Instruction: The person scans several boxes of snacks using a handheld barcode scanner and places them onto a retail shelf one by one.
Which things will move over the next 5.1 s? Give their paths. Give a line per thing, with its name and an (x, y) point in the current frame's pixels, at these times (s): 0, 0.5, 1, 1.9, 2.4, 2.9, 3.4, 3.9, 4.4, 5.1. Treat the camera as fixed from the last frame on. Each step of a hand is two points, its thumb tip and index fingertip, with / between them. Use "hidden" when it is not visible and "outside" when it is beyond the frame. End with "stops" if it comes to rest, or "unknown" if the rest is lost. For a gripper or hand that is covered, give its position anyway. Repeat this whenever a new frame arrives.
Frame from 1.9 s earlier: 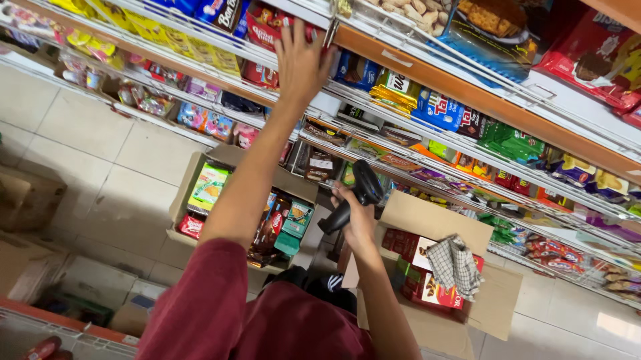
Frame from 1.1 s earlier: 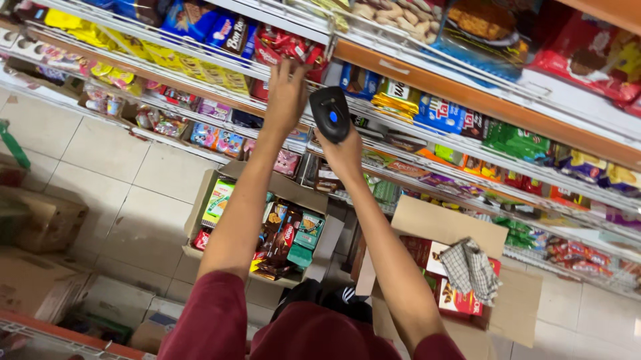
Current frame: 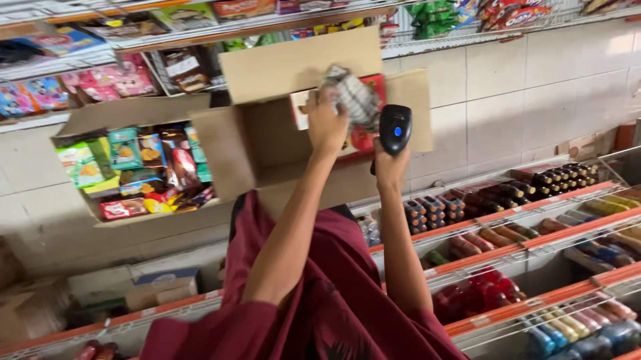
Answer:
black handheld barcode scanner: (394, 131) (402, 134) (346, 96) (338, 112) (406, 134) (423, 142) (388, 162) (359, 181) (331, 97) (344, 108)
checkered cloth: (351, 96) (348, 94) (293, 145) (279, 140) (279, 126) (279, 126) (279, 126) (279, 126) hidden hidden
small red Astor box: (359, 143) (359, 143) (359, 143) (359, 143) (359, 143) (367, 136) (344, 136) (313, 127) (290, 147) (322, 139)
left hand: (341, 106)/(337, 93) (364, 125)/(373, 84) (291, 148)/(275, 132) (282, 145)/(250, 131) (358, 156)/(361, 130) (359, 165)/(360, 127) (324, 153)/(350, 133) (293, 132)/(319, 118) (296, 153)/(266, 131) (329, 144)/(291, 128)
right hand: (376, 138)/(381, 134) (383, 144)/(386, 136) (351, 116)/(354, 89) (349, 128)/(351, 102) (391, 146)/(391, 150) (410, 156)/(410, 156) (376, 177)/(375, 172) (350, 194)/(350, 191) (345, 114)/(337, 86) (335, 175)/(340, 139)

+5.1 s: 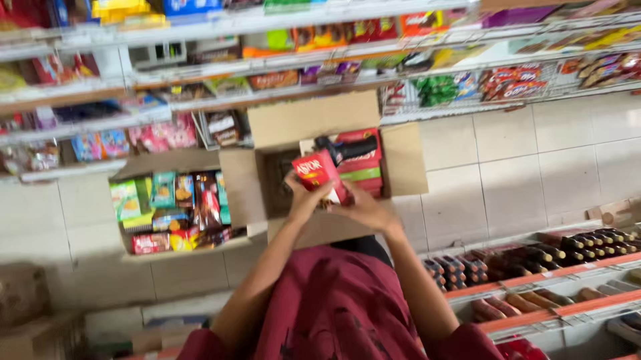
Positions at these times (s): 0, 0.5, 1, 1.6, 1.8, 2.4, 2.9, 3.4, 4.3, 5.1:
small red Astor box: (320, 177) (463, 138) outside outside hidden hidden hidden hidden hidden hidden
left hand: (326, 181)/(296, 169) (416, 146)/(407, 127) (558, 62)/(545, 24) outside outside unknown
right hand: (330, 208)/(336, 178) (423, 158)/(441, 117) (572, 88)/outside outside unknown

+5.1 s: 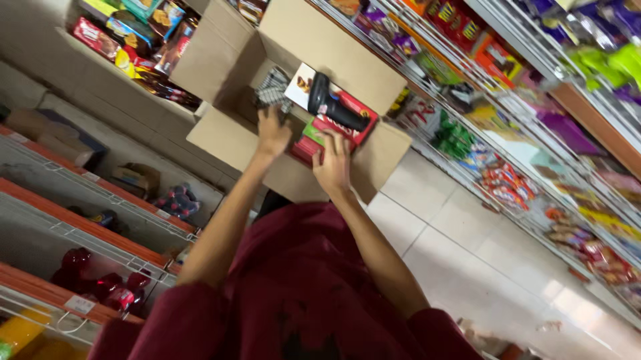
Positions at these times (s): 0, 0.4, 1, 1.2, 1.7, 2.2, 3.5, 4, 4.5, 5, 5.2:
black handheld barcode scanner: (330, 102) (319, 110) (350, 154) (347, 150) (355, 161) (330, 174) (352, 169) (361, 159) (369, 157) (342, 178) (359, 165)
small red Astor box: (303, 153) (303, 153) (319, 150) (320, 141) (320, 154) (307, 157) (312, 127) (328, 125) (331, 117) (328, 106) (326, 122)
left hand: (288, 124)/(279, 108) (313, 169)/(303, 138) (301, 179)/(303, 152) (302, 173)/(305, 163) (295, 168)/(303, 158) (285, 162)/(294, 156) (299, 163)/(304, 129) (304, 166)/(316, 155) (321, 133)/(319, 126) (317, 121)/(322, 109) (311, 123)/(331, 121)
right hand: (319, 151)/(320, 134) (321, 132)/(333, 105) (333, 159)/(351, 154) (329, 153)/(349, 150) (338, 162)/(351, 162) (321, 180)/(324, 188) (337, 167)/(341, 167) (346, 150)/(349, 152) (353, 156)/(355, 157) (320, 186)/(322, 191) (336, 162)/(343, 161)

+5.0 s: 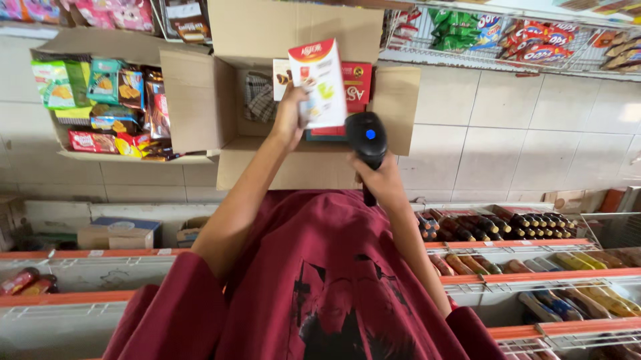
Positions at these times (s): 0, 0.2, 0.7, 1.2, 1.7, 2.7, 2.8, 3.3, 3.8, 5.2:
black handheld barcode scanner: (367, 142) (377, 121) (372, 85) outside hidden hidden hidden hidden (449, 25) (389, 130)
small red Astor box: (319, 84) (326, 103) (331, 62) outside hidden hidden hidden hidden hidden hidden
left hand: (312, 97)/(309, 83) (308, 105)/(326, 89) (336, 68)/(345, 59) outside unknown
right hand: (350, 159)/(354, 162) (354, 130)/(359, 124) (319, 111)/(345, 88) outside unknown

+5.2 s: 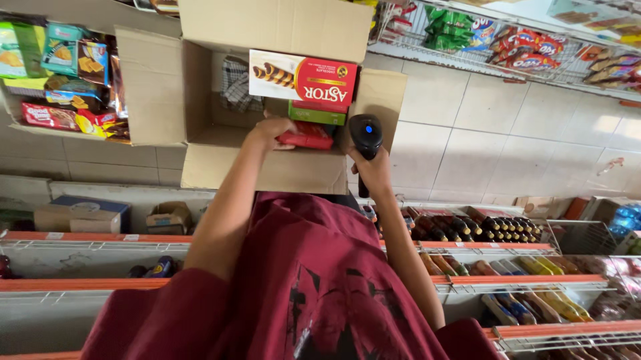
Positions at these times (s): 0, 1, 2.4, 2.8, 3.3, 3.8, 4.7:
black handheld barcode scanner: (365, 138) (385, 128) (409, 113) (495, 74) hidden hidden hidden
small red Astor box: (306, 137) (301, 99) (346, 75) (397, 76) hidden hidden hidden
left hand: (300, 133)/(286, 111) (282, 114)/(307, 101) (357, 126)/(316, 66) (394, 111)/(409, 33) unknown
right hand: (350, 148)/(355, 153) (375, 136)/(373, 134) (362, 126)/(376, 118) (422, 103)/(460, 57) unknown

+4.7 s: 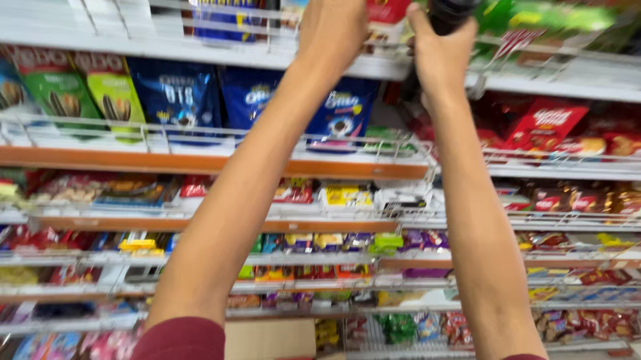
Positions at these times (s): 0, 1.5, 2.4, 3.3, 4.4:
black handheld barcode scanner: (446, 15) outside outside (356, 320) outside
small red Astor box: (386, 20) hidden hidden hidden outside
small green Astor box: hidden outside outside (304, 346) outside
left hand: (362, 27)/(359, 23) outside outside (290, 351)/(296, 322) outside
right hand: (412, 9)/(430, 11) outside outside (333, 352)/(342, 317) outside

